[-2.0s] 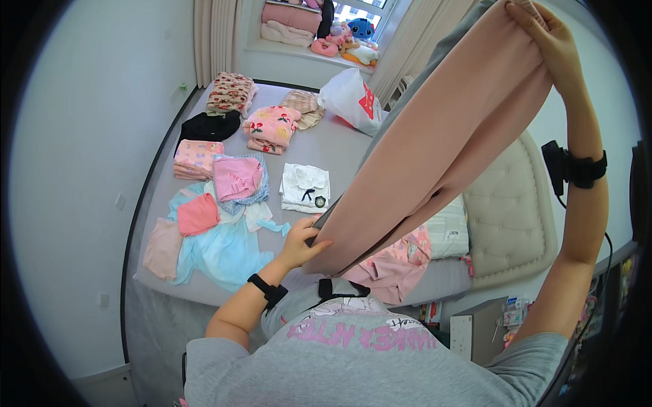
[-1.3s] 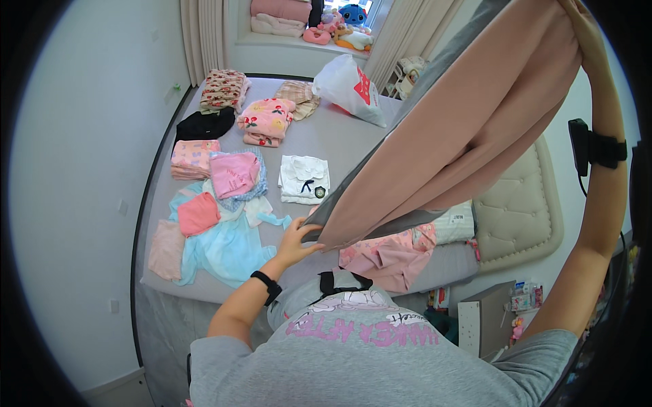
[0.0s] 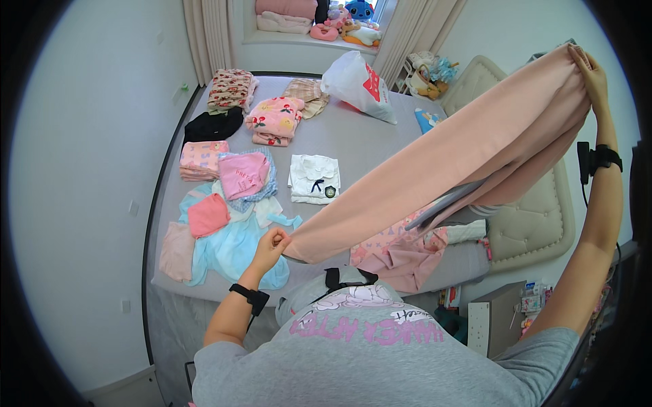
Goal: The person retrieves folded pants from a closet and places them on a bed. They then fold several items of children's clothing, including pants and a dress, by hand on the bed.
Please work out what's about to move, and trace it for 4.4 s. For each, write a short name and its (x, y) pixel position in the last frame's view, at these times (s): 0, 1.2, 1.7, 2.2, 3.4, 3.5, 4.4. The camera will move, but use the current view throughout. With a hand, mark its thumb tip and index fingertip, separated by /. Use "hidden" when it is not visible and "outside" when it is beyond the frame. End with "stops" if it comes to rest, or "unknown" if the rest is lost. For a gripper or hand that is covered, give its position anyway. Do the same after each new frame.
pink pants: (464, 158) (444, 171) (385, 231) (273, 239) (395, 201) (394, 219) (362, 220)
gray garment: (448, 200) (416, 215) hidden hidden (372, 238) (378, 197) (378, 197)
left hand: (290, 241)/(287, 241) (260, 212)/(270, 215) (370, 212)/(366, 176) (271, 239)/(266, 193) (349, 192)/(331, 182) (341, 227)/(324, 219) (305, 229)/(306, 217)
right hand: (574, 51)/(573, 46) (580, 101)/(577, 98) (364, 188)/(365, 173) (333, 263)/(334, 226) (434, 206)/(423, 202) (415, 222)/(407, 218) (429, 221)/(417, 214)

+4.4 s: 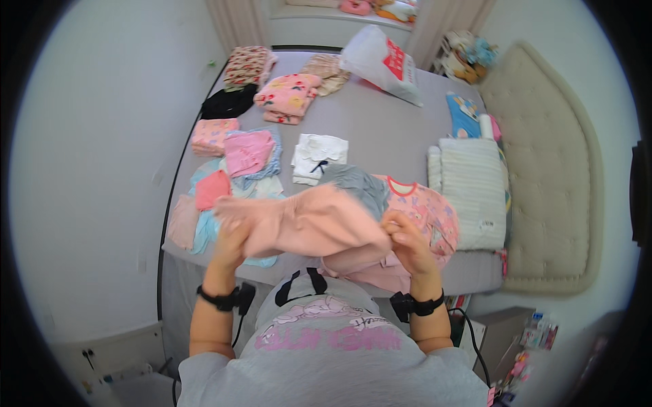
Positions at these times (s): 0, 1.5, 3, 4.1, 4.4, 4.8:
pink pants: (311, 224) (345, 158) (200, 128) (201, 139) (138, 198) (222, 181)
left hand: (251, 225)/(258, 212) (328, 188)/(329, 173) (69, 102)/(88, 60) (51, 122)/(60, 94) (22, 200)/(29, 166) (127, 103)/(144, 84)
right hand: (394, 239)/(383, 227) (318, 213)/(334, 176) (305, 169)/(290, 172) (334, 170)/(328, 165) (350, 243)/(338, 243) (295, 261)/(274, 259)

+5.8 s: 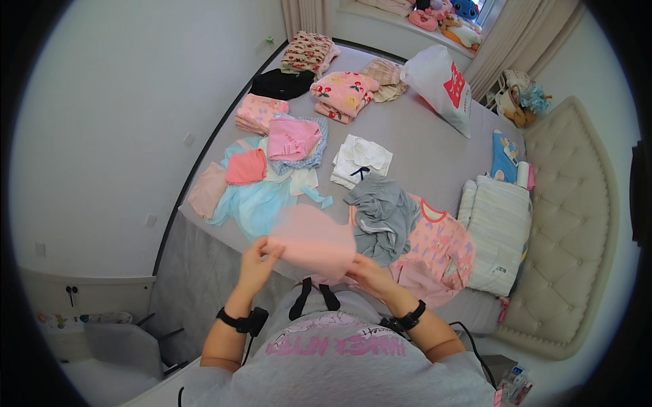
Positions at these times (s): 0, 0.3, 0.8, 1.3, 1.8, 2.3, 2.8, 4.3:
pink pants: (314, 242) (275, 259) (363, 243) (354, 244) (360, 243) (371, 245) (371, 245) (343, 252)
left hand: (280, 248)/(278, 241) (262, 229)/(254, 223) (360, 234)/(357, 228) (320, 248)/(315, 250) (336, 247)/(331, 250) (358, 250)/(359, 249) (365, 251)/(364, 251) (323, 252)/(319, 249)
right hand: (346, 263)/(333, 258) (304, 280)/(293, 271) (399, 261)/(394, 258) (389, 254)/(387, 253) (399, 252)/(397, 248) (425, 254)/(420, 248) (427, 257)/(422, 250) (340, 283)/(339, 274)

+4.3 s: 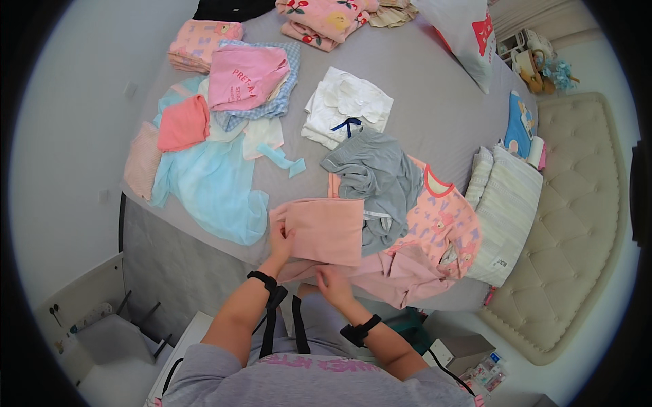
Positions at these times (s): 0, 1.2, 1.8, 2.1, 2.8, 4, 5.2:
pink pants: (321, 230) (312, 232) (138, 181) (145, 158) (141, 151) stops
folded coral garment: (183, 123) (183, 123) (183, 123) (183, 123) (183, 123) (186, 123) (193, 98)
left hand: (295, 231)/(289, 226) (287, 239)/(273, 229) (130, 207)/(129, 202) (147, 191)/(143, 193) (151, 169)/(141, 161) (162, 170)/(158, 154) (176, 124)/(175, 116)
right hand: (318, 279)/(316, 268) (354, 239)/(357, 238) (173, 171)/(176, 152) (169, 148)/(169, 133) (153, 156)/(148, 140) (191, 128)/(205, 115) (197, 112)/(218, 96)

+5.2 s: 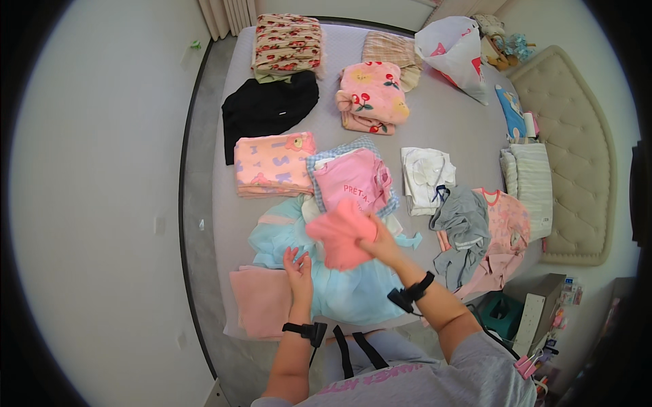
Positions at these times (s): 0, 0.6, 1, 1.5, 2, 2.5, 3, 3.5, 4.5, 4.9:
folded coral garment: (342, 234) (355, 182) (362, 183) stops
white and light blue dress: (341, 283) (338, 265) (351, 268) (368, 300) (422, 328) (510, 339) (556, 374) (557, 346) (533, 314) (533, 321)
left hand: (308, 260)/(289, 250) (323, 246)/(301, 231) (349, 268)/(344, 265) (371, 342)/(372, 332) (432, 380)/(438, 355) (480, 376)/(483, 338) unknown
right hand: (355, 245)/(357, 221) (336, 206)/(342, 183) (349, 222)/(346, 192) (375, 245)/(385, 227) (449, 292)/(431, 290) (554, 335)/(550, 317) (581, 339)/(584, 326) (564, 310)/(566, 294) (546, 295)/(540, 283) (551, 277)/(545, 270)

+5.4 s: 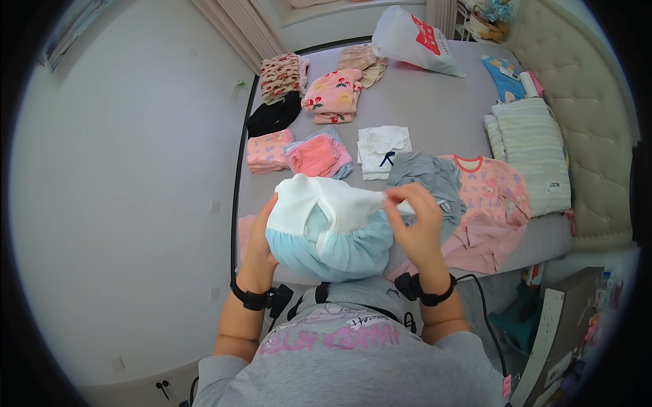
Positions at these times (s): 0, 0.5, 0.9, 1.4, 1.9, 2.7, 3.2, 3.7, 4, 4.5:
white and light blue dress: (330, 226) (314, 225) (317, 218) (309, 213) (329, 252) (343, 270) (324, 244) (318, 238) (324, 245) (336, 248)
left hand: (275, 196)/(299, 188) (254, 191)/(277, 176) (255, 183)/(278, 169) (255, 189)/(276, 175) (286, 246)/(284, 241) (348, 230)/(355, 231) (292, 197)/(303, 193) (294, 215)/(289, 178) (319, 223)/(304, 187) (312, 208)/(321, 193)
right hand: (386, 213)/(387, 200) outside (443, 404)/outside (337, 223)/(337, 217) (364, 230)/(360, 238) (376, 287)/(377, 295) (371, 222)/(382, 213) (346, 212)/(338, 204) (352, 212)/(345, 209) (365, 237)/(367, 226)

